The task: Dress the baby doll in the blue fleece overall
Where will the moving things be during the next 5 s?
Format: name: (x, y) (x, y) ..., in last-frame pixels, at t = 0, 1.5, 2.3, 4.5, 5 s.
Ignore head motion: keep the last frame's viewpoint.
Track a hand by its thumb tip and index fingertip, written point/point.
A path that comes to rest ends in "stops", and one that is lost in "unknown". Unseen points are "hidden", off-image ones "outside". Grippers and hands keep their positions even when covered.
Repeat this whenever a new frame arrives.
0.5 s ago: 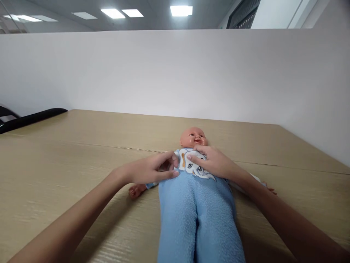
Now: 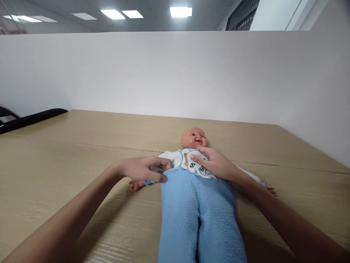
left hand: (167, 182)/(162, 176) (168, 173)/(166, 167) (234, 171)/(229, 167) (219, 156)/(215, 154) (211, 151)/(210, 149)
right hand: (190, 157)/(195, 161) (244, 185)/(243, 173) (239, 165)/(244, 158) unknown

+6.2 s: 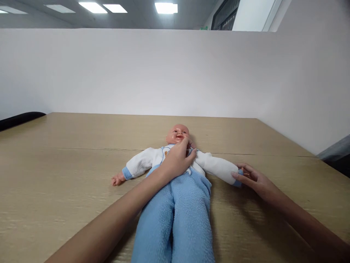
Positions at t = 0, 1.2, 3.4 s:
blue fleece overall: (175, 202) (177, 207) (180, 207)
left hand: (195, 151)/(194, 150) (156, 167)/(154, 174) (211, 162)/(213, 151)
right hand: (234, 173)/(232, 169) (203, 178)/(202, 185) (222, 181)/(231, 159)

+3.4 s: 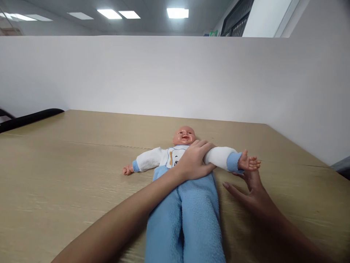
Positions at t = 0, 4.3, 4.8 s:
right hand: (226, 183)/(236, 162) (181, 180)/(181, 176) (196, 209)/(193, 210)

